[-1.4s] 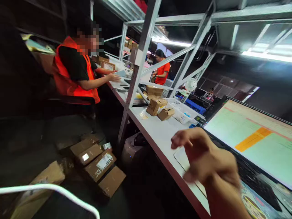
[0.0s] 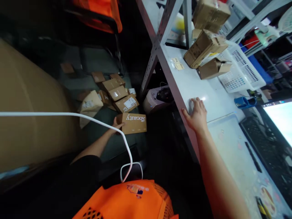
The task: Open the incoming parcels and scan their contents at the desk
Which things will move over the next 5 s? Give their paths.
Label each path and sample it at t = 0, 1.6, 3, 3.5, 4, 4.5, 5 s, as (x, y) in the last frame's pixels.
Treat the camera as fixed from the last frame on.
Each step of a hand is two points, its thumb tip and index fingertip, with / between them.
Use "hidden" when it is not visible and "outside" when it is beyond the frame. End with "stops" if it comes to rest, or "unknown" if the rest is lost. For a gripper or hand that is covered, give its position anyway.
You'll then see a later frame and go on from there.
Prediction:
brown Sbeauty cardboard box: (133, 123) hidden (276, 218) outside (279, 169) (255, 147) (264, 151)
grey barcode scanner: hidden outside hidden outside (281, 207) (268, 215) (268, 215)
right hand: (183, 108)/(191, 99) outside unknown

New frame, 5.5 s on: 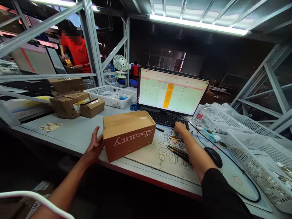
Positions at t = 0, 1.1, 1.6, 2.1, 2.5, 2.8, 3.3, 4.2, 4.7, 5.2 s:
brown Sbeauty cardboard box: (129, 133) (125, 133) (126, 134) (128, 134) (124, 134) (143, 138) (137, 133) (129, 139) (136, 142) (131, 147)
black and yellow utility knife: (179, 154) (164, 132) (165, 137) (165, 145) (170, 140) (170, 138) (176, 141) (172, 149) (171, 123) (133, 110)
left hand: (100, 141)/(99, 126) (113, 116)/(117, 114) (112, 116)/(116, 114) (112, 116)/(115, 115) (98, 126)/(93, 124) (147, 183)/(142, 156) (136, 114)/(131, 109) (122, 120)/(116, 116) (128, 136)/(126, 127) (135, 144)/(129, 135)

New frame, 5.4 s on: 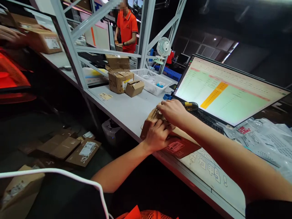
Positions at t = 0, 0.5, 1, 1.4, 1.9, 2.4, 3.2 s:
brown Sbeauty cardboard box: (173, 139) (174, 129) (169, 130) (173, 131) (171, 128) (165, 128) (173, 131)
black and yellow utility knife: (188, 106) (253, 136) (216, 163) (228, 167) stops
left hand: (181, 139)/(174, 127) (180, 137)/(176, 125) (173, 116)/(177, 110) (174, 118)/(176, 113) (181, 100)/(173, 100) (176, 105)/(166, 107) (166, 117)/(168, 124)
right hand: (162, 109)/(162, 111) (213, 136)/(208, 136) (208, 155)/(203, 148) (185, 142)/(183, 131) (184, 133)/(185, 137) (188, 136)/(189, 133) (200, 128)/(188, 128)

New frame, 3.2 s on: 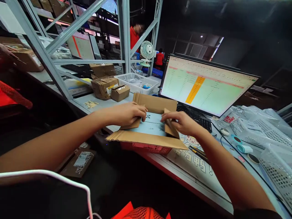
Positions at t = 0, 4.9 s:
left hand: (139, 116)/(143, 123) (132, 119)/(120, 104)
right hand: (173, 122)/(161, 124) (218, 151)/(223, 147)

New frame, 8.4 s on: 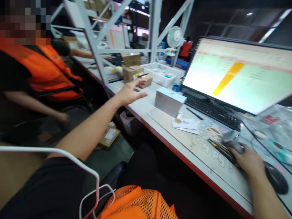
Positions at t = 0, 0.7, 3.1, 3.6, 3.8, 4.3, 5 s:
light blue product box: (170, 102) (167, 84) hidden hidden hidden hidden hidden
small white and gold bottle: (179, 117) (179, 117) (179, 117) (179, 117) (179, 117) (179, 117) (171, 107)
black computer mouse: (276, 178) hidden (272, 171) (274, 169) (273, 169) (272, 169) (266, 168)
left hand: (147, 94)/(145, 82) (158, 93)/(159, 95) unknown
right hand: (230, 147)/(238, 146) (227, 146)/(236, 146) (267, 168)/(265, 161) (268, 168)/(266, 161) (268, 168)/(266, 161) (266, 168)/(264, 161) (263, 168)/(262, 161)

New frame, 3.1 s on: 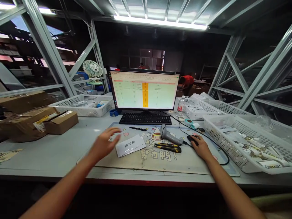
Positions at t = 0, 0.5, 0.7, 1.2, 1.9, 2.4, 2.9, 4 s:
small white and gold bottle: (114, 148) (114, 148) (114, 148) (114, 148) (102, 142) (127, 119) (132, 125) (141, 132)
right hand: (192, 140)/(190, 136) (192, 140)/(190, 136) (192, 140)/(190, 135) (191, 141)/(190, 136) (190, 141)/(189, 137) (191, 141)/(190, 137) (169, 135)/(171, 132) (168, 142)/(173, 145)

